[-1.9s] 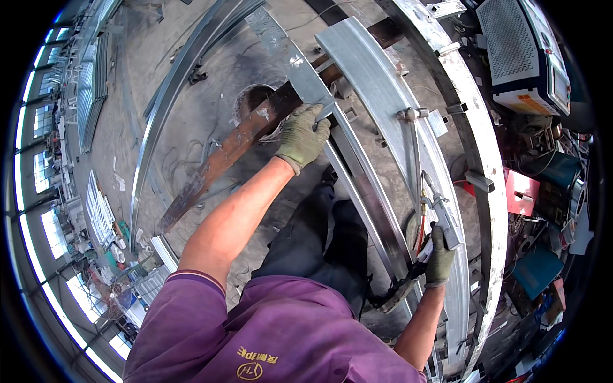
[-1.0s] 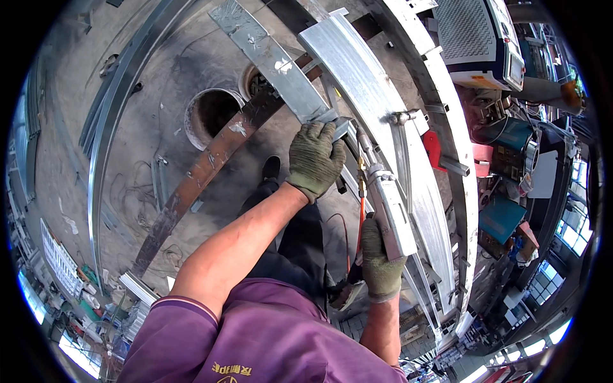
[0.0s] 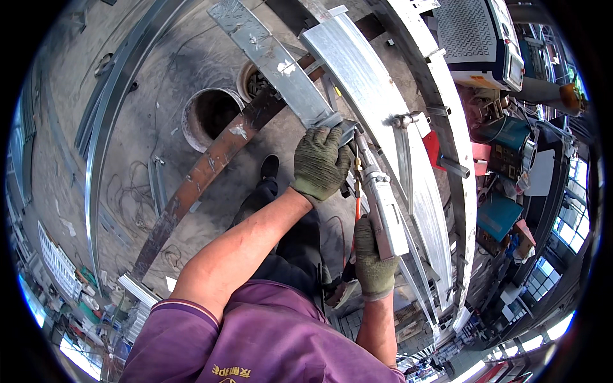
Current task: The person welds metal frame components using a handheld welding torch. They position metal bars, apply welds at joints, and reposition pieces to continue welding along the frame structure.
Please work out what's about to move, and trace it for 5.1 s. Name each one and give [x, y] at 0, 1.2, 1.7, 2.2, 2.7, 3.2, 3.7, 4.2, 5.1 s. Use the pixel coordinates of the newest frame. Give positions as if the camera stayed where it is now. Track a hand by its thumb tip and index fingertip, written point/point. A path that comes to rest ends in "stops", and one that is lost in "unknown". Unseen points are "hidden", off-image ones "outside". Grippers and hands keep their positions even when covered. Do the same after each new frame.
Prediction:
silver handheld welding torch: [384, 211] [381, 213] [381, 214] [379, 218] [378, 220] [379, 228] [387, 216] [384, 212] [381, 213]
right hand: [359, 226]/[367, 215] [358, 225]/[365, 216] [356, 228]/[363, 220] [355, 231]/[363, 221] [353, 233]/[365, 221] [355, 243]/[364, 229] [362, 230]/[369, 219] [360, 224]/[367, 214] [355, 224]/[364, 215]

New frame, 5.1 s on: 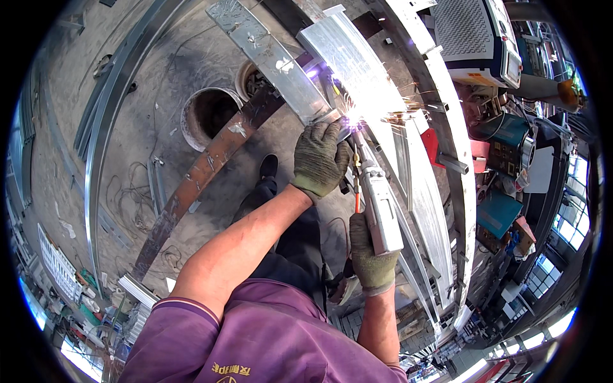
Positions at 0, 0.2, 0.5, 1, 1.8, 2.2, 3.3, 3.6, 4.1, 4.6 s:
silver handheld welding torch: [380, 208] [380, 209] [408, 225] [408, 222] [441, 219] [452, 225] [304, 225] [302, 218] [301, 210] [302, 210]
left hand: [344, 144]/[341, 120] [344, 143]/[340, 120] [344, 145]/[338, 125] [344, 154]/[311, 131] [343, 182]/[321, 175] [398, 253]/[392, 244] [211, 245]/[203, 232] [207, 235]/[199, 223] [202, 227]/[194, 214] [205, 226]/[194, 210]
right hand: [355, 219]/[363, 211] [356, 221]/[363, 214] [379, 239]/[385, 231] [389, 239]/[394, 229] [428, 236]/[428, 232] [434, 233]/[434, 226] [254, 222]/[267, 211] [251, 212]/[264, 204] [254, 202]/[260, 198] [256, 204]/[260, 201]

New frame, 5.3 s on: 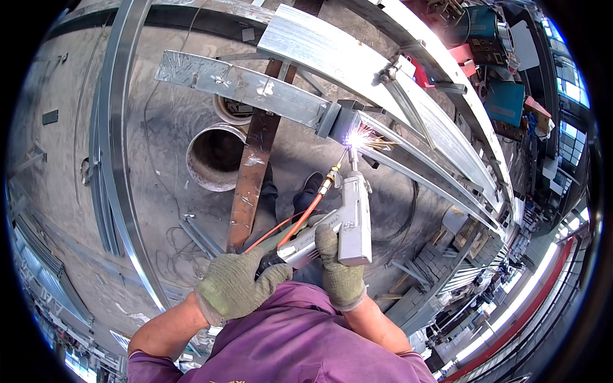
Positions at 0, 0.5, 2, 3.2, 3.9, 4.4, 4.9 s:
silver handheld welding torch: [353, 214] [351, 217] [358, 219] [358, 216] [352, 219] [349, 221] [337, 218]
left hand: [287, 273]/[266, 261] [284, 273]/[263, 265] [291, 276]/[279, 258] [290, 275]/[277, 260] [284, 279]/[272, 267] [286, 282]/[272, 268] [282, 276]/[269, 277]
right hand: [316, 234]/[315, 226] [311, 237]/[313, 226] [317, 238]/[320, 224] [318, 236]/[321, 227] [313, 240]/[316, 232] [310, 243]/[314, 235] [308, 241]/[305, 235]

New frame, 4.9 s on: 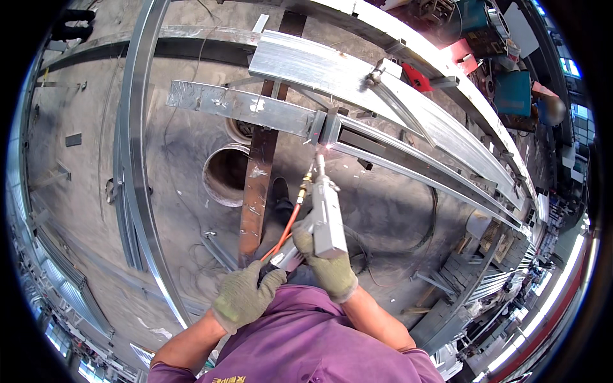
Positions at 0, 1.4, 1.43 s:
silver handheld welding torch: [327, 216] [472, 162] [472, 161]
left hand: [276, 272]/[266, 275] [450, 209]/[441, 189] [451, 207]/[442, 186]
right hand: [295, 235]/[296, 233] [474, 201]/[474, 194] [474, 201]/[474, 195]

